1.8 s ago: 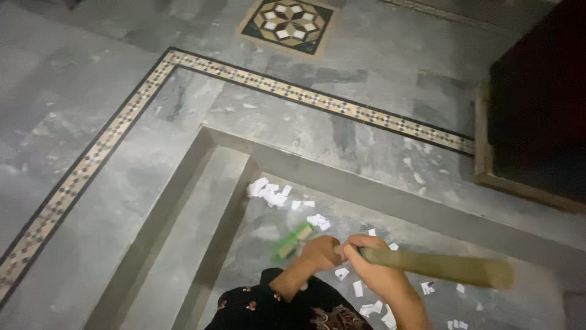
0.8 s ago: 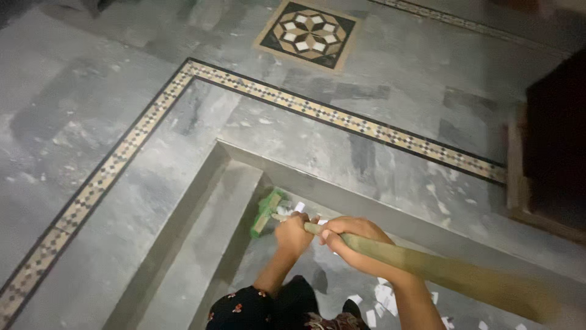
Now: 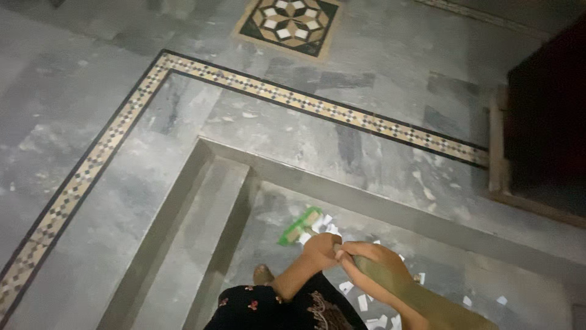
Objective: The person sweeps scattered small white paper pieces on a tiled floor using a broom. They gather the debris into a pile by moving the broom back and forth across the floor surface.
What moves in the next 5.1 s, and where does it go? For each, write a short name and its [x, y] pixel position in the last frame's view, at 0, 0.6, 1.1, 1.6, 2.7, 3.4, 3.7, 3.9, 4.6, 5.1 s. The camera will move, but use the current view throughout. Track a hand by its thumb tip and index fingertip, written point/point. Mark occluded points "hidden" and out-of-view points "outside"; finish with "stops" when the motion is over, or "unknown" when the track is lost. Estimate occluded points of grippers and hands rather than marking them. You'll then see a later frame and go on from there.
green broom with wooden handle: [339, 250] [354, 248] [297, 206] [284, 187] [307, 195] [391, 265] [372, 289] [341, 306] outside outside
white paper scraps: [320, 226] [337, 258] [337, 258] [337, 258] [337, 258] [349, 247] outside stops
left hand: [344, 256]/[339, 246] [358, 244]/[347, 242] [307, 203]/[297, 208] [293, 191]/[288, 195] [313, 201]/[307, 199] [386, 267]/[381, 264] [364, 284]/[359, 276] [339, 296]/[333, 285] outside outside
right hand: [338, 255]/[337, 252] [374, 261]/[371, 263] [304, 222]/[305, 226] [283, 190]/[284, 190] [318, 196]/[318, 201] [413, 288]/[411, 295] [400, 324]/[394, 321] outside outside outside

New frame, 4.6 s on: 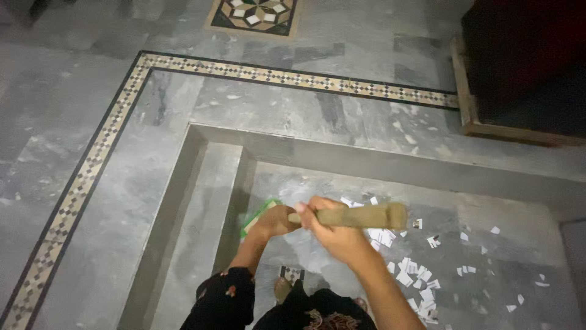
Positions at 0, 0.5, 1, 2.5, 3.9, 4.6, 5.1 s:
green broom with wooden handle: [295, 218] [385, 278] [382, 275] [379, 284] [358, 297] outside [353, 299]
left hand: [304, 226]/[297, 221] [369, 279]/[366, 273] [380, 275]/[375, 268] [365, 269]/[360, 267] [355, 280]/[348, 280] [421, 325]/[410, 319] [345, 281]/[336, 278]
right hand: [298, 209]/[310, 227] [424, 281]/[429, 307] [393, 305]/[418, 310] [417, 299]/[428, 320] [388, 307]/[386, 321] outside [390, 324]/outside

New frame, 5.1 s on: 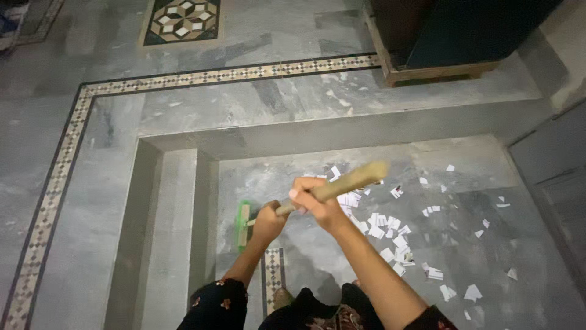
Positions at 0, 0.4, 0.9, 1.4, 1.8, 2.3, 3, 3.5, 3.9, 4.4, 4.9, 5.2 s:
green broom with wooden handle: [285, 209] [288, 214] [353, 221] [358, 220] [294, 199] [294, 190] [369, 170] [314, 132] [294, 116] [365, 135] [397, 156] [363, 159]
white paper scraps: [350, 200] [350, 200] [350, 200] [350, 200] [350, 200] [350, 200] [370, 207] [348, 190] [348, 190] [366, 183] [389, 213] [383, 237]
left hand: [289, 209]/[282, 212] [294, 219]/[287, 216] [356, 230]/[349, 227] [362, 228]/[357, 223] [296, 201]/[290, 198] [300, 194]/[294, 194] [375, 189]/[366, 187] [316, 147]/[311, 147] [299, 131]/[299, 131] [371, 163]/[366, 164] [399, 173]/[390, 179] [361, 174]/[354, 177]
right hand: [292, 194]/[303, 206] [295, 200]/[299, 211] [362, 200]/[368, 215] [350, 207]/[361, 220] [312, 189]/[309, 201] [301, 172]/[304, 187] [373, 135]/[376, 151] [324, 102]/[329, 117] [296, 84]/[304, 98] [368, 96]/[370, 107] [411, 119]/[413, 129] [392, 125]/[396, 140]

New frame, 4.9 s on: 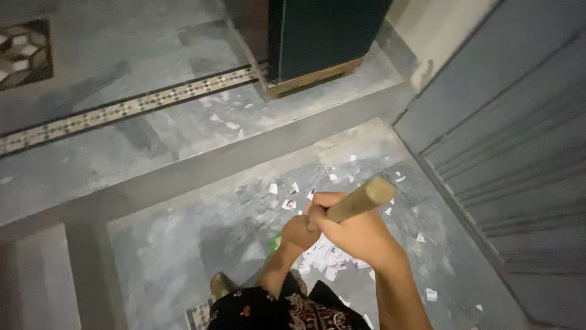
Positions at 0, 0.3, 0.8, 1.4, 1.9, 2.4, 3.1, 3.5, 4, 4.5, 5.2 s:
green broom with wooden handle: [314, 224] [279, 246] [224, 304] outside outside outside outside outside outside outside outside
left hand: [323, 223]/[316, 227] [285, 239]/[278, 242] [242, 291]/[240, 290] [249, 320]/[241, 310] [323, 316]/[314, 308] [359, 320]/[353, 317] outside outside outside outside outside
right hand: [315, 214]/[320, 224] [295, 244]/[304, 259] [208, 329]/outside outside outside outside outside outside outside outside outside

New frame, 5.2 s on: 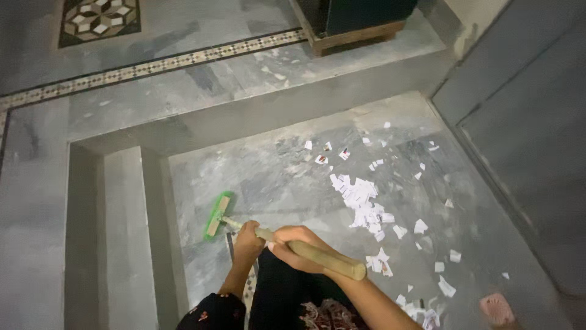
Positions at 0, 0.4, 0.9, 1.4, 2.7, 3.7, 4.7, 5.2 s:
green broom with wooden handle: [265, 234] [339, 215] [376, 206] [316, 199] [310, 133] [197, 128] [310, 112] [365, 127]
left hand: [263, 233]/[258, 226] [339, 219]/[332, 219] [374, 211]/[368, 215] [328, 205]/[324, 203] [322, 154]/[316, 156] [206, 147]/[204, 147] [312, 135]/[308, 137] [356, 156]/[349, 155]
right hand: [276, 251]/[292, 255] [355, 209]/[373, 217] [384, 190]/[398, 203] [294, 194]/[303, 202] [298, 114]/[308, 116] [186, 104]/[200, 106] [317, 77]/[327, 82] [393, 94]/[412, 106]

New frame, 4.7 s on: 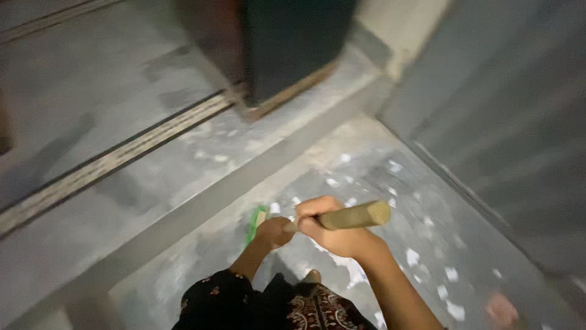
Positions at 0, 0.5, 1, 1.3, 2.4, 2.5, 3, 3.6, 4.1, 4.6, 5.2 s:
green broom with wooden handle: [292, 226] [373, 240] [333, 244] [374, 268] outside outside [406, 278] outside outside [489, 320] outside
left hand: [294, 230]/[290, 230] [360, 250]/[349, 245] [348, 241]/[343, 238] [363, 264]/[353, 261] outside outside [395, 270]/[386, 266] outside outside [456, 314]/[446, 305] outside
right hand: [303, 223]/[319, 228] [430, 249]/[458, 256] [349, 256]/[360, 258] [432, 286]/[415, 304] outside outside [445, 305]/[425, 314] outside outside outside outside

